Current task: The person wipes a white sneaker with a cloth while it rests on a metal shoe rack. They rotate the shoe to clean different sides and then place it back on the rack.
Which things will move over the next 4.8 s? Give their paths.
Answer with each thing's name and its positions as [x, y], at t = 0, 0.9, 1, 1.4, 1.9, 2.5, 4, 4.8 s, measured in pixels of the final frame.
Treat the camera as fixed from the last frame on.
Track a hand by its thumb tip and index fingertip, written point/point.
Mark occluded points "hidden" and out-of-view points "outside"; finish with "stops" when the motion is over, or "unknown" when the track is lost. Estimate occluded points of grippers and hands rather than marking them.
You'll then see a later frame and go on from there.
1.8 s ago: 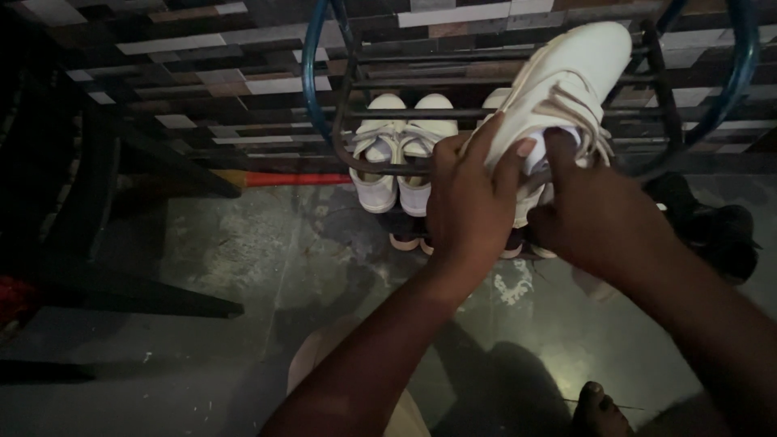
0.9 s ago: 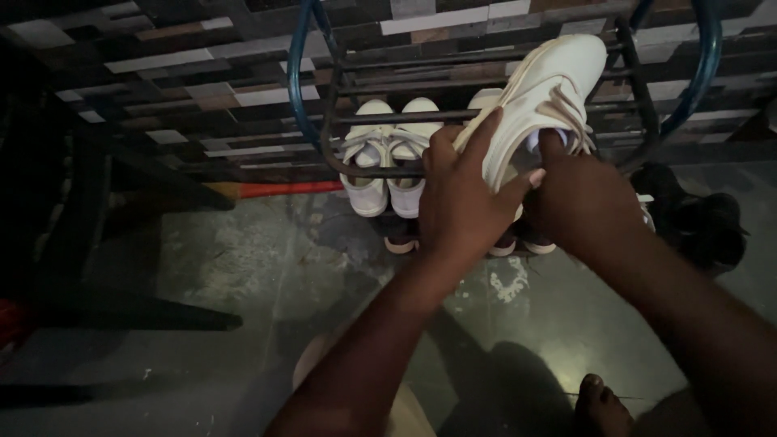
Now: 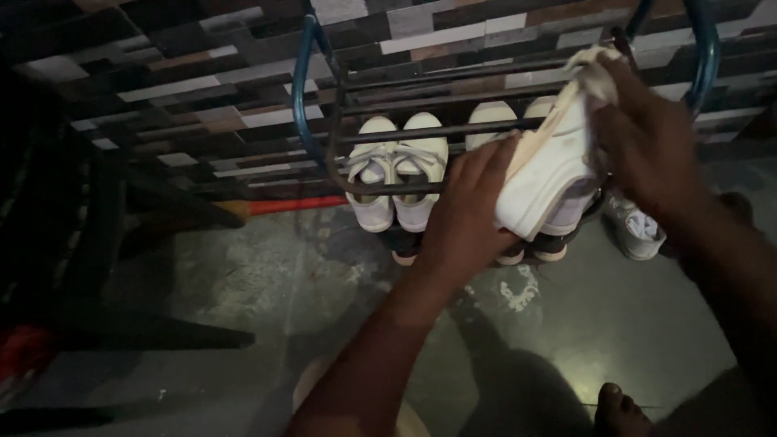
white velcro-strap sneaker: [552, 160] [536, 114] [535, 114] [510, 122] [505, 121] [508, 125] [551, 167] [520, 138]
beige cleaning cloth: [592, 73] [545, 135] [524, 145] [479, 122] [482, 124] [531, 159] [578, 79] [495, 142]
left hand: [521, 225]/[516, 131] [510, 185]/[498, 166] [507, 177]/[496, 156] [498, 172]/[479, 138] [489, 185]/[468, 150] [490, 205]/[468, 148] [511, 249]/[514, 151] [480, 172]/[443, 128]
right hand: [609, 113]/[605, 70] [487, 203]/[476, 158] [483, 204]/[467, 150] [518, 161]/[524, 93] [522, 165]/[517, 122] [491, 196]/[501, 175] [601, 88]/[595, 103] [482, 228]/[482, 203]

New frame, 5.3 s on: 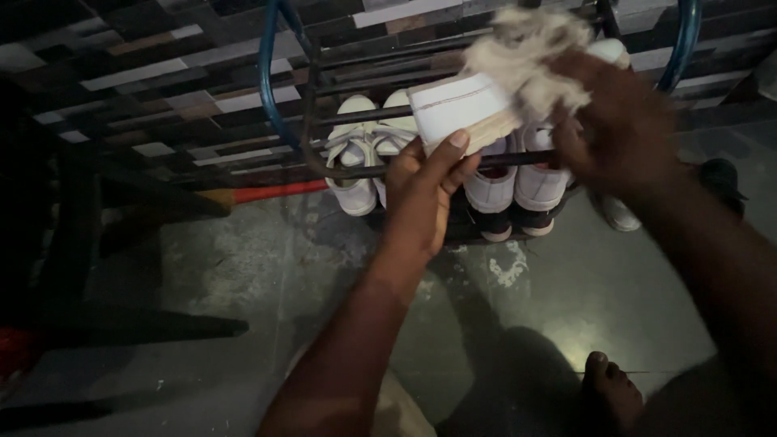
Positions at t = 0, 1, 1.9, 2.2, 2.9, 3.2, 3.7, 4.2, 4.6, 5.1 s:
white velcro-strap sneaker: [498, 100] [526, 115] [521, 125] [504, 117] [497, 145] [489, 144] [489, 143] [480, 151] stops
beige cleaning cloth: [534, 58] [596, 70] [580, 119] [584, 84] [562, 90] [561, 95] [572, 98] [563, 113] [571, 103] [573, 95]
left hand: [457, 139]/[458, 124] [474, 146]/[476, 148] [515, 167]/[482, 143] [473, 141]/[450, 124] [468, 203]/[439, 141] [470, 200]/[436, 138] [470, 196]/[441, 142] [464, 206]/[439, 147] [461, 205]/[429, 142] [461, 195]/[439, 136]
right hand: [569, 116]/[567, 104] [616, 86]/[601, 99] [578, 105]/[572, 115] [603, 106]/[594, 104] [564, 129]/[556, 107] [531, 171]/[548, 148] [528, 187]/[547, 126] [534, 176]/[525, 116] [515, 170]/[536, 102] [549, 134]/[523, 108]

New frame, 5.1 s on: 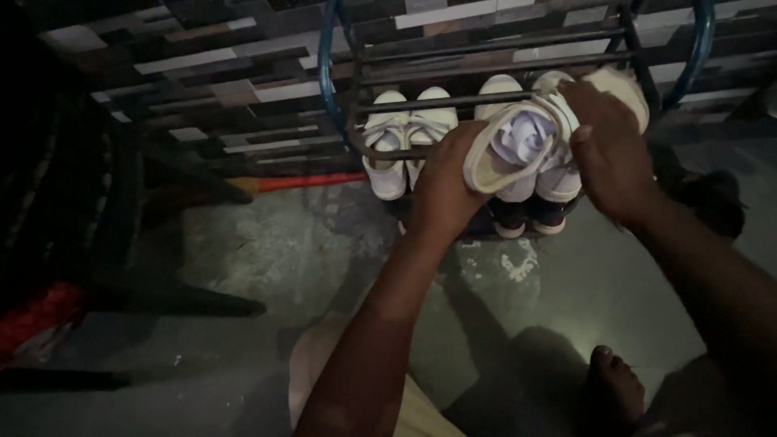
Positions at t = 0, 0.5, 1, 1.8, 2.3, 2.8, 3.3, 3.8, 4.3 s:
white velcro-strap sneaker: [524, 140] [564, 146] [563, 157] [548, 139] [526, 113] [538, 91] [530, 88] [523, 90] [537, 102]
beige cleaning cloth: [611, 92] [580, 81] [605, 103] [588, 149] [588, 87] [510, 116] [532, 109] [585, 92] [588, 94]
left hand: [499, 179]/[486, 123] [491, 180]/[526, 114] [493, 175]/[518, 100] [510, 172]/[513, 92] [519, 151]/[479, 112] [502, 154]/[467, 113] [514, 138]/[467, 108] [514, 137]/[467, 109] [523, 161]/[474, 111]
right hand: [588, 125]/[561, 103] [631, 79]/[610, 96] [602, 95]/[585, 125] [606, 81]/[593, 90] [593, 109]/[584, 87] [478, 232]/[476, 155] [546, 155]/[536, 111] [556, 164]/[570, 96] [541, 203]/[560, 131]

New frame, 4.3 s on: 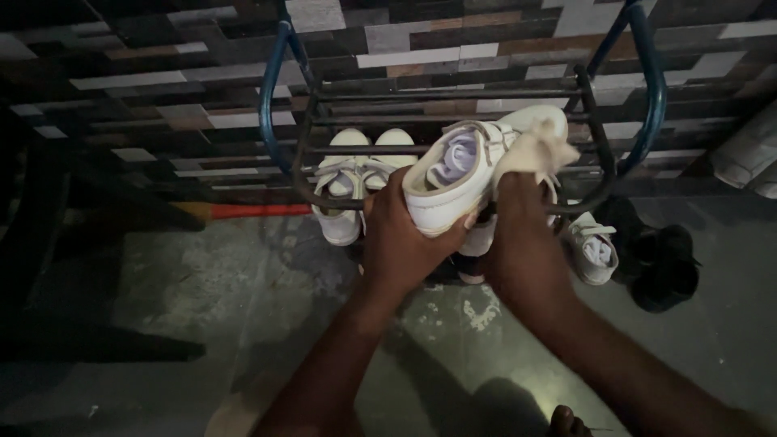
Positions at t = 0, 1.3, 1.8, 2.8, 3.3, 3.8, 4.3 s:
white velcro-strap sneaker: [480, 164] [491, 165] [494, 167] [436, 128] [325, 128] [309, 128] [307, 136]
beige cleaning cloth: [532, 155] [552, 145] [538, 171] [531, 266] [582, 273] [684, 289] [727, 296]
left hand: [468, 222]/[418, 169] [488, 232]/[444, 173] [489, 234]/[449, 177] [437, 196]/[394, 163] [353, 175]/[293, 160] [350, 173]/[276, 161] [364, 181]/[268, 183]
right hand: [490, 262]/[506, 191] [526, 212]/[541, 135] [519, 251]/[526, 176] [546, 187]/[530, 188] [581, 206]/[562, 218] [654, 214]/[663, 231] [683, 234]/[698, 248]

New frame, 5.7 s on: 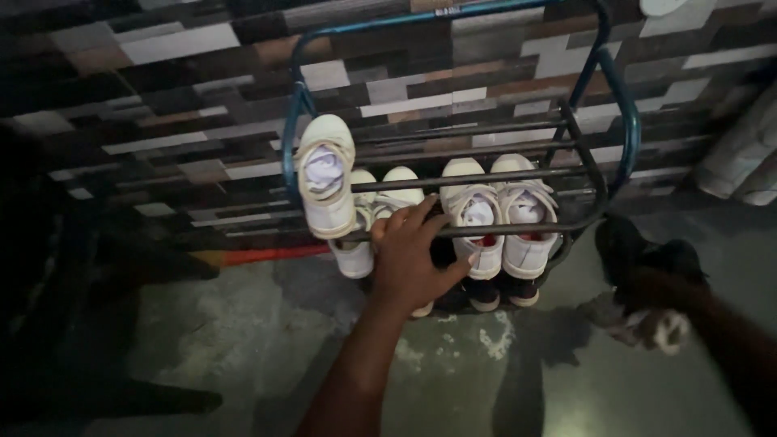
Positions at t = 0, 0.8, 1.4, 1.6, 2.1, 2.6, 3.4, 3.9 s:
white velcro-strap sneaker: [643, 325] [523, 330] [532, 335] [541, 328] [574, 319] [487, 221] [461, 205] [461, 205]
beige cleaning cloth: [617, 318] [557, 376] outside outside outside [635, 304] [568, 286] [525, 289]
left hand: [468, 265]/[446, 219] [523, 368]/[516, 238] [512, 377]/[540, 252] [519, 380]/[544, 257] [527, 369]/[574, 289] [486, 261]/[431, 210] [536, 330]/[502, 318] [453, 248]/[474, 252]
right hand: [588, 240]/[596, 231] [544, 317]/[560, 299] [567, 413]/[542, 337] [594, 418]/[563, 326] [578, 390]/[594, 341] [653, 235]/[664, 218] [610, 244]/[603, 243] [578, 259]/[581, 267]

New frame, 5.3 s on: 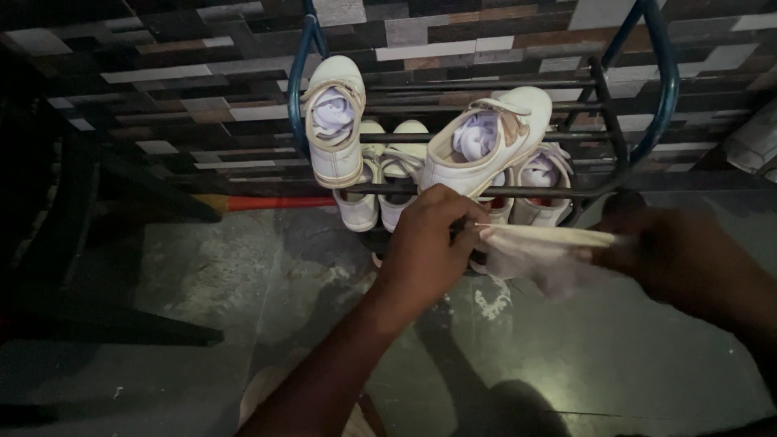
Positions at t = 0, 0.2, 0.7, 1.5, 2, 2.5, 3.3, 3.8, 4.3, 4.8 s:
white velcro-strap sneaker: [486, 142] [486, 142] [491, 141] [508, 148] [519, 151] [509, 161] [522, 173] [518, 172] [544, 182] [507, 176]
beige cleaning cloth: [544, 252] [542, 250] [621, 229] [558, 124] [534, 122] [571, 156] [625, 140] [575, 171] [641, 144] [591, 153]
left hand: [479, 230]/[481, 220] [469, 224]/[473, 213] [475, 188]/[434, 164] [455, 133]/[462, 151] [431, 127]/[457, 164] [443, 142]/[465, 169] [423, 144]/[447, 166] [454, 152]/[473, 171] [498, 183]/[486, 169] [481, 197]/[453, 138]
right hand: [585, 250]/[609, 261] [587, 249]/[605, 271] [640, 202]/[624, 208] [534, 172]/[541, 117] [516, 201]/[515, 159] [523, 194]/[534, 155] [635, 150]/[624, 122] [516, 215]/[565, 163] [681, 139]/[617, 147] [582, 175]/[567, 146]

